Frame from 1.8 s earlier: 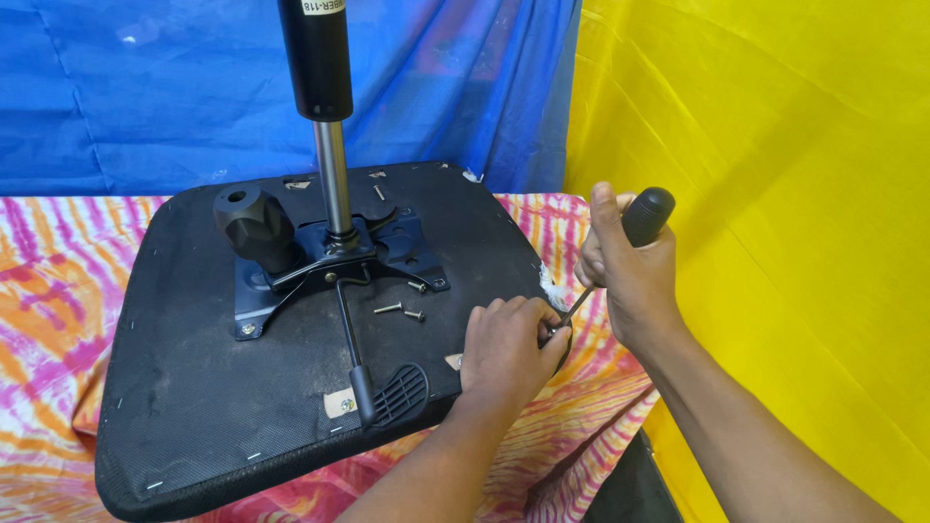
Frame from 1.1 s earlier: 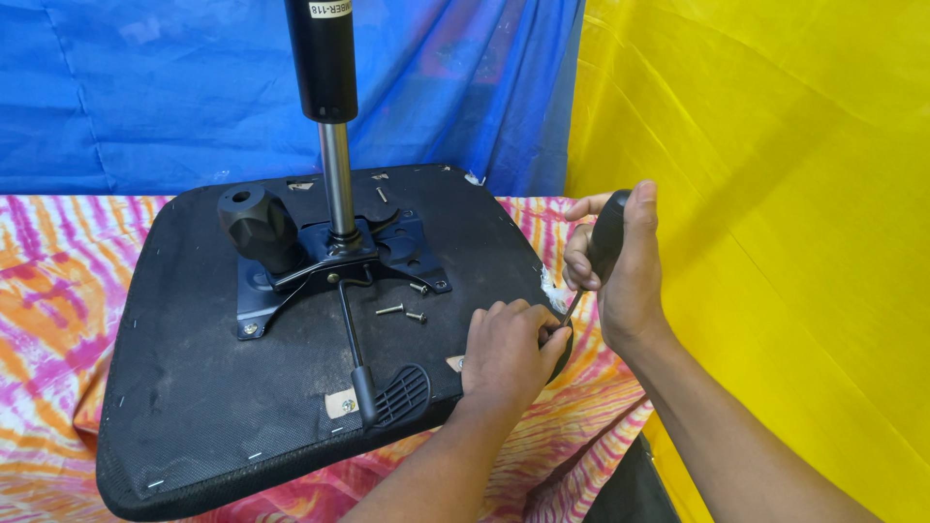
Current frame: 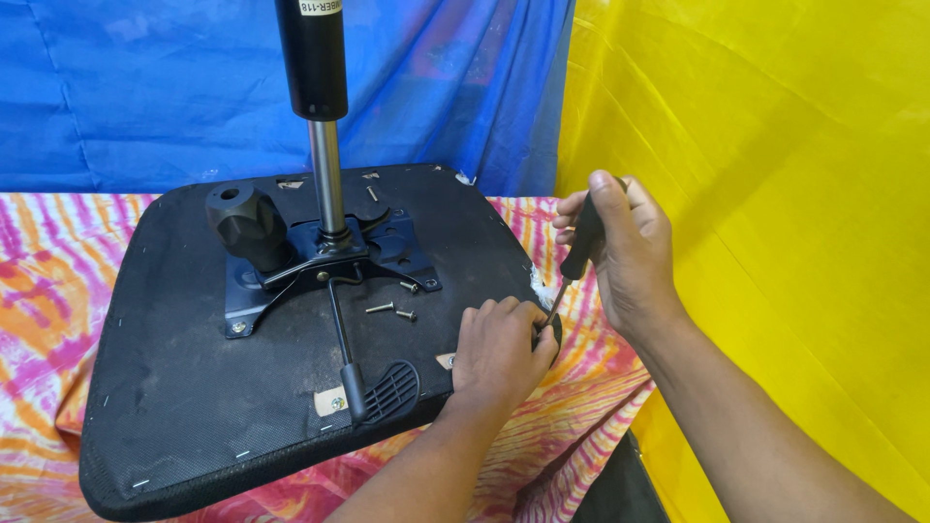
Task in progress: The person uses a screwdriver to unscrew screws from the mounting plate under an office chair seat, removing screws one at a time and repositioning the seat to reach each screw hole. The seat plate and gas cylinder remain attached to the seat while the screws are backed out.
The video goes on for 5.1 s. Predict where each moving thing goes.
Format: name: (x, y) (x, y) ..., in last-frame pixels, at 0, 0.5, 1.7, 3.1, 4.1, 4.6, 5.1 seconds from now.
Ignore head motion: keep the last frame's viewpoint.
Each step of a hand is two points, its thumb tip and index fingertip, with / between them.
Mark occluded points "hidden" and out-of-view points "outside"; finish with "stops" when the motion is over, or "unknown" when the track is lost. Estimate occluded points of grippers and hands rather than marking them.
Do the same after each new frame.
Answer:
right hand: (604, 173)/(588, 191) (625, 173)/(576, 196) (599, 177)/(605, 193) (573, 188)/(575, 212) (640, 184)/(580, 200) (594, 181)/(579, 209) (557, 184)/(574, 214)

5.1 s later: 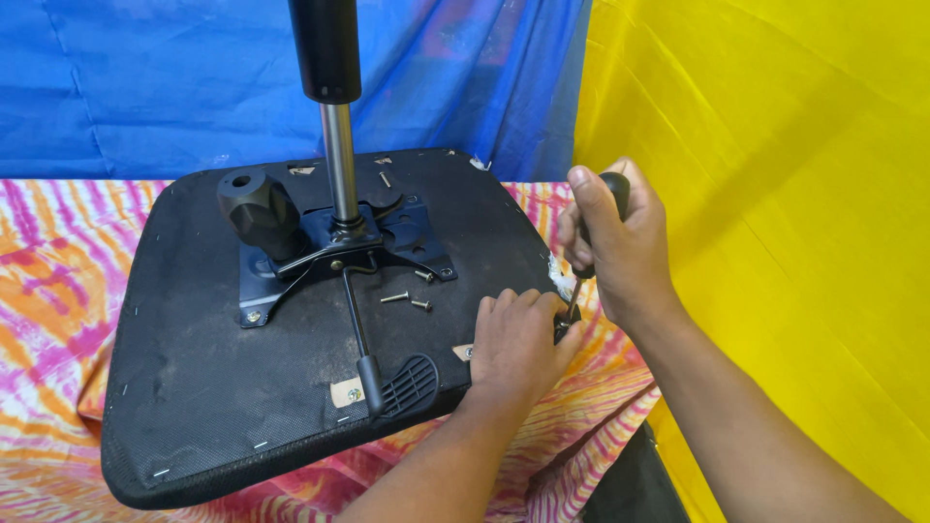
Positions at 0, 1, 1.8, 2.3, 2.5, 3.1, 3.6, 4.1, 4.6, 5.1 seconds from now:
black-handled screwdriver: (593, 247) (606, 249) (620, 249) (609, 254) (605, 253) (603, 249) (601, 250) (602, 245) stops
right hand: (580, 168)/(597, 199) (650, 156)/(605, 189) (685, 172)/(611, 190) (663, 176)/(595, 193) (658, 169)/(604, 199) (656, 166)/(605, 186) (619, 170)/(595, 204) (643, 157)/(600, 211) (625, 136)/(617, 188) (665, 121)/(631, 173)

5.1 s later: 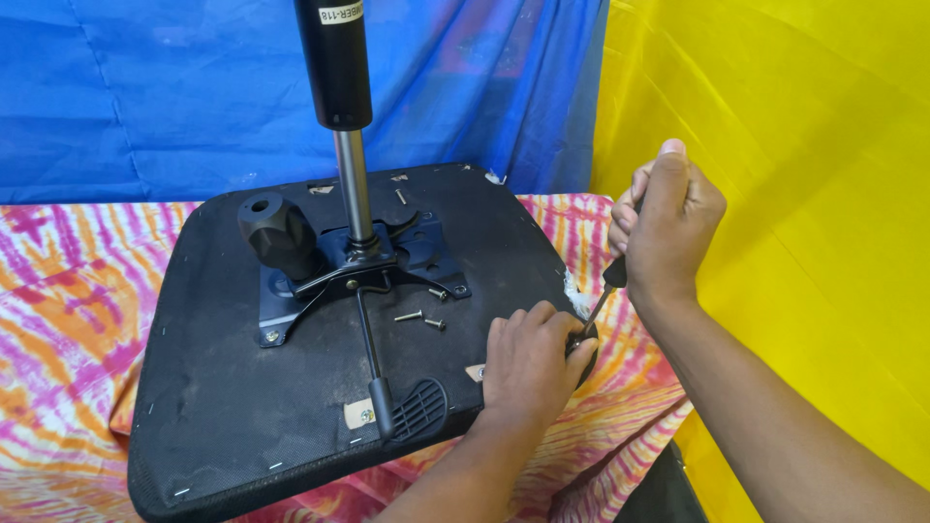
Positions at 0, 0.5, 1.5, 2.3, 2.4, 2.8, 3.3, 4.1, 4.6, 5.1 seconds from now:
black-handled screwdriver: (620, 261) (613, 261) (614, 267) (623, 267) (620, 267) (622, 270) (609, 267) (612, 272) (613, 271) (662, 223)
left hand: (591, 345)/(578, 334) (587, 343)/(577, 339) (585, 344)/(573, 344) (584, 345)/(575, 341) (586, 346)/(576, 342) (588, 342)/(577, 337) (588, 342)/(577, 337) (586, 345)/(576, 342) (584, 344)/(574, 339) (588, 349)/(570, 356)
right hand: (679, 140)/(645, 193) (618, 145)/(632, 215) (657, 128)/(623, 216) (667, 160)/(634, 216) (672, 168)/(630, 220) (663, 173)/(628, 223) (643, 158)/(624, 221) (606, 151)/(623, 226) (611, 176)/(618, 223) (622, 165)/(642, 197)

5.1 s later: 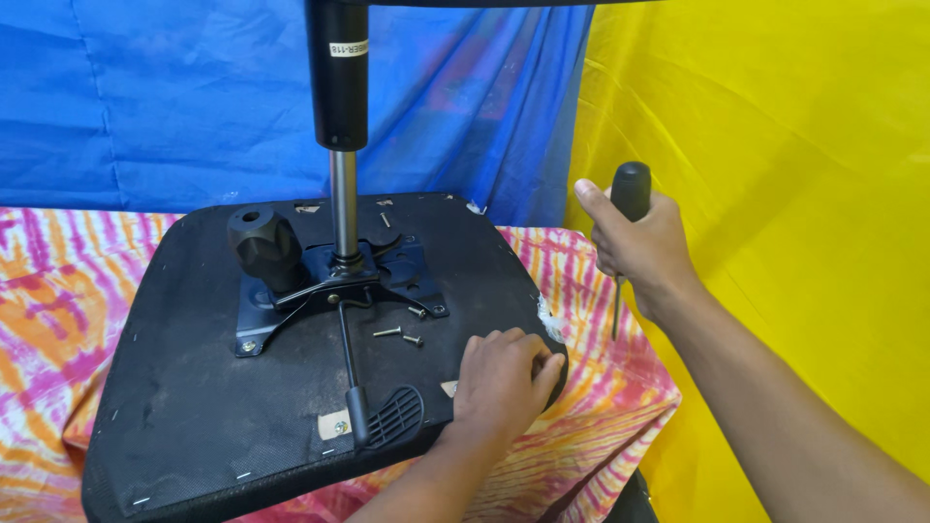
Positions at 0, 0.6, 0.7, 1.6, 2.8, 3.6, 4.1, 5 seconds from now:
black-handled screwdriver: (625, 244) (591, 326) (587, 326) (592, 327) (579, 322) (499, 338) (506, 328) (474, 326)
black office chair seat with gas cylinder: (336, 336) (336, 336) (336, 336) (346, 315) (332, 333) (390, 343) stops
silver screw: (417, 311) (417, 311) (417, 311) (417, 311) (417, 311) (417, 311) (413, 324) (407, 348)
left hand: (559, 362)/(543, 369) (425, 207)/(334, 220) (393, 163)/(289, 179) (352, 129)/(336, 159) (390, 170)/(372, 185) (376, 293)/(371, 280) (392, 374)/(393, 354) (394, 359)/(391, 348)
right hand: (588, 191)/(606, 220) (527, 290)/(552, 315) (526, 291)/(553, 315) (510, 300)/(545, 320) (538, 355)/(581, 308) (468, 350)/(481, 314) (474, 338)/(495, 312) (431, 341)/(438, 333)

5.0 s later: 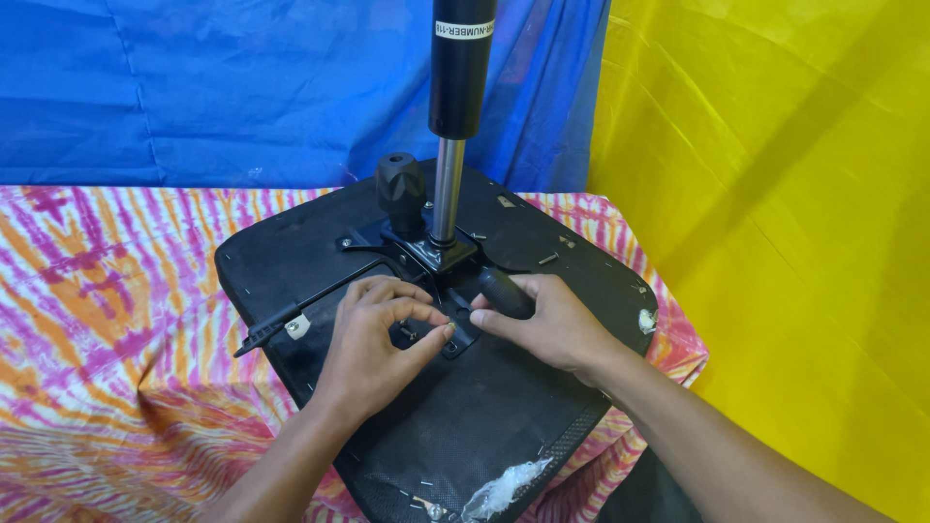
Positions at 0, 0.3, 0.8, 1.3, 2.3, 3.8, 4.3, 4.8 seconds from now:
black-handled screwdriver: (517, 304) (487, 314) (513, 330) (474, 315) (478, 253) (448, 263) stops
silver screw: (450, 325) (446, 330) (457, 340) stops
left hand: (442, 336)/(437, 325) (441, 335)/(438, 325) (431, 342)/(440, 323) (446, 359)/(445, 338) (443, 347)/(443, 334) (447, 344)/(447, 331) (446, 347)/(446, 332) (442, 349)/(447, 334)
right hand: (477, 319)/(480, 310) (450, 336)/(452, 331) (459, 334)/(473, 336) (460, 350)/(468, 339) (471, 174)/(472, 214) (448, 186)/(423, 230) (486, 173)/(431, 217) (437, 180)/(434, 202)

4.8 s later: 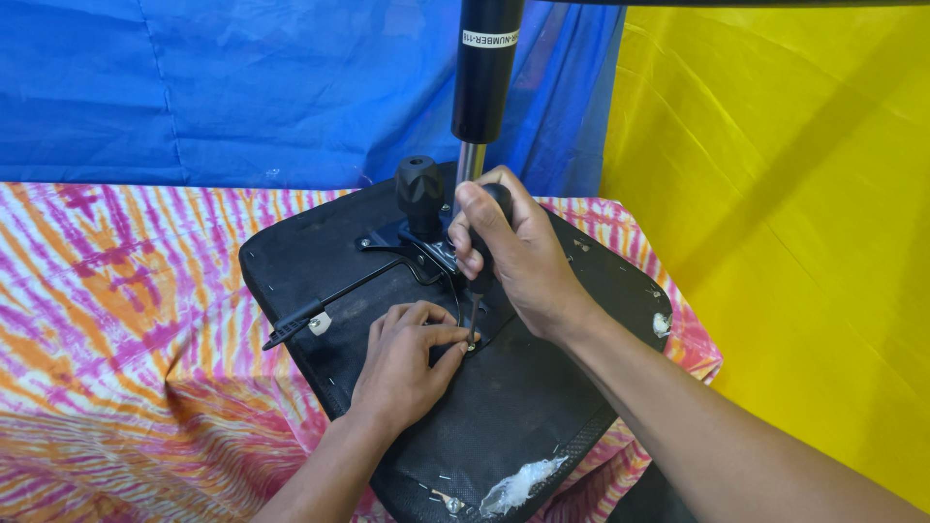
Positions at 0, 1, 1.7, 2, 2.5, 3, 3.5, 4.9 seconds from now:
black-handled screwdriver: (482, 263) (471, 262) (473, 264) (477, 268) (467, 268) (460, 266) (459, 275) (475, 268)
right hand: (468, 184)/(462, 205) (482, 184)/(442, 214) (483, 184)/(450, 216) (455, 199)/(457, 211) (463, 195)/(439, 218) (469, 196)/(414, 225) (420, 219)/(443, 215) (477, 197)/(454, 224)

